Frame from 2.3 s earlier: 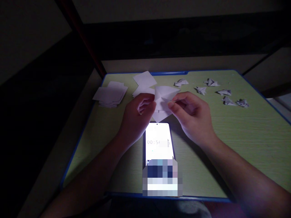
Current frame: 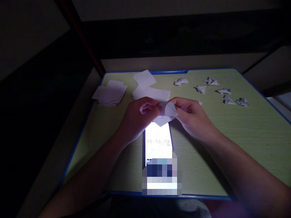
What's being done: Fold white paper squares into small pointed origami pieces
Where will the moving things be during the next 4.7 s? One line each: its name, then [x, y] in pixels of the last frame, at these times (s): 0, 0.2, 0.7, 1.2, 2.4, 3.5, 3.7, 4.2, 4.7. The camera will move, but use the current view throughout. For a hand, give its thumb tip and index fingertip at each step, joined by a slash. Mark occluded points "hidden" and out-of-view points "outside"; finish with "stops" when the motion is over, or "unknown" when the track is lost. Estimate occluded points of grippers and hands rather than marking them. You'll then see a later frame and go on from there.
partly folded white origami paper: [165, 113] [166, 114] [164, 115] [164, 116] [165, 118] [166, 118] [166, 119] [165, 117] [162, 112]
left hand: [160, 110]/[161, 110] [160, 111]/[161, 111] [159, 112]/[162, 113] [160, 113]/[161, 114] [162, 114]/[161, 116] [163, 116]/[155, 111] [163, 119]/[156, 112] [161, 116]/[157, 110] [156, 110]/[158, 108]
right hand: [162, 109]/[166, 114] [163, 109]/[167, 115] [161, 110]/[168, 116] [161, 115]/[168, 117] [163, 115]/[168, 118] [166, 111]/[167, 107] [166, 111]/[165, 108] [165, 108]/[164, 106] [165, 104]/[167, 112]

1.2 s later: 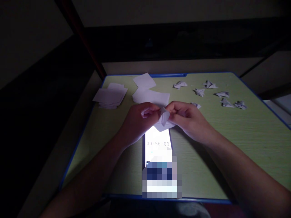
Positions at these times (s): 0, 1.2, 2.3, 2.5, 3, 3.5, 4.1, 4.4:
partly folded white origami paper: [164, 119] [165, 121] [166, 121] [166, 121] [165, 119] [161, 114] [160, 110] [160, 108]
left hand: [160, 115]/[161, 116] [162, 117]/[161, 118] [163, 118]/[155, 113] [162, 122]/[156, 114] [161, 119]/[157, 113] [155, 112]/[158, 111] [159, 108]/[158, 106] [158, 107]/[158, 105]
right hand: [161, 117]/[167, 119] [163, 117]/[168, 120] [166, 114]/[166, 109] [166, 114]/[165, 110] [164, 111]/[163, 109] [165, 107]/[166, 114] [165, 107]/[163, 111] [162, 109]/[162, 110]

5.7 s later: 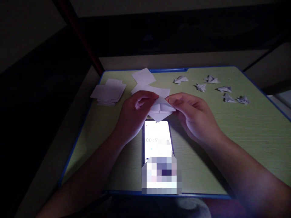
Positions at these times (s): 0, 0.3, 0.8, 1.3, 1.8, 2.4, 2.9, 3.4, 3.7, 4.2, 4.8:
partly folded white origami paper: [161, 108] [164, 114] [163, 116] [162, 121] [162, 123] [164, 125] [164, 123] [163, 119] stops
left hand: [156, 102]/[158, 99] [161, 107]/[160, 103] [157, 113]/[158, 105] [163, 109]/[158, 115] [162, 112]/[152, 124] [162, 113]/[153, 125] [163, 112]/[156, 123] [159, 113]/[158, 118] [160, 113]/[159, 117] stops
right hand: [169, 100]/[166, 106] [165, 105]/[166, 106] [162, 109]/[164, 111] [165, 113]/[165, 113] [164, 115]/[165, 115] [165, 115]/[166, 115] [165, 114]/[166, 115] [164, 111]/[164, 111] [161, 116]/[164, 113] [161, 115]/[169, 109] [160, 119]/[171, 108]

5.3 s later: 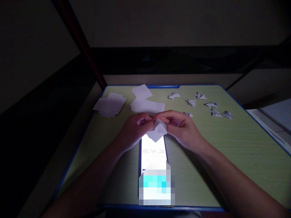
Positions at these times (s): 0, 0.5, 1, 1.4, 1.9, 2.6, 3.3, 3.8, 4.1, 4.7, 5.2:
partly folded white origami paper: [157, 130] [158, 130] [157, 128] [156, 126] [158, 121] [157, 122] [156, 122] [158, 123] [157, 123] [158, 125] [157, 126]
left hand: [155, 124]/[153, 127] [155, 123]/[153, 125] [157, 119]/[157, 123] [156, 120]/[157, 117] [156, 123]/[159, 120] [155, 121]/[158, 118] [156, 125]/[156, 121] [152, 120]/[156, 120] [156, 124]/[156, 121] [155, 128]/[155, 123] [155, 127]/[155, 120]
right hand: [158, 126]/[156, 118] [159, 120]/[155, 122] [156, 124]/[156, 113] [158, 121]/[160, 124] [162, 116]/[163, 120] [160, 117]/[160, 121] [159, 119]/[159, 122] [160, 118]/[161, 121] [159, 119]/[160, 122] [158, 120]/[160, 120] [160, 119]/[158, 116]

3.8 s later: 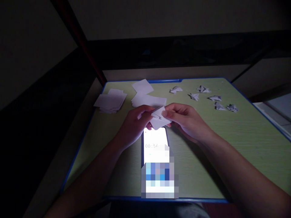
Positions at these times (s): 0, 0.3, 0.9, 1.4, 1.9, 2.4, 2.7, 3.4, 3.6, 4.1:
left hand: [154, 115]/[157, 115] [158, 119]/[157, 115] [157, 123]/[157, 117] [157, 122]/[157, 115] [157, 123]/[157, 114] [155, 121]/[156, 117] [156, 123]/[157, 116] [159, 123]/[157, 118] stops
right hand: [162, 113]/[163, 116] [161, 114]/[162, 117] [160, 114]/[162, 114] [162, 114]/[160, 110] [160, 112]/[160, 114] stops

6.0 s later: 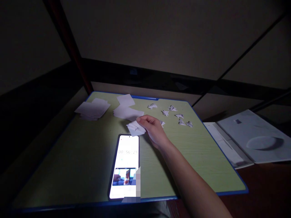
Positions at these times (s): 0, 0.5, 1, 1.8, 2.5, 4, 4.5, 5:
partly folded white origami paper: [136, 128] [136, 129] [135, 130] [129, 122] [130, 126] [128, 119] [129, 121] [130, 123]
right hand: [137, 119]/[138, 123] [137, 120]/[138, 124] [136, 121]/[136, 124] [133, 127]/[138, 118] [132, 130]/[133, 123] unknown

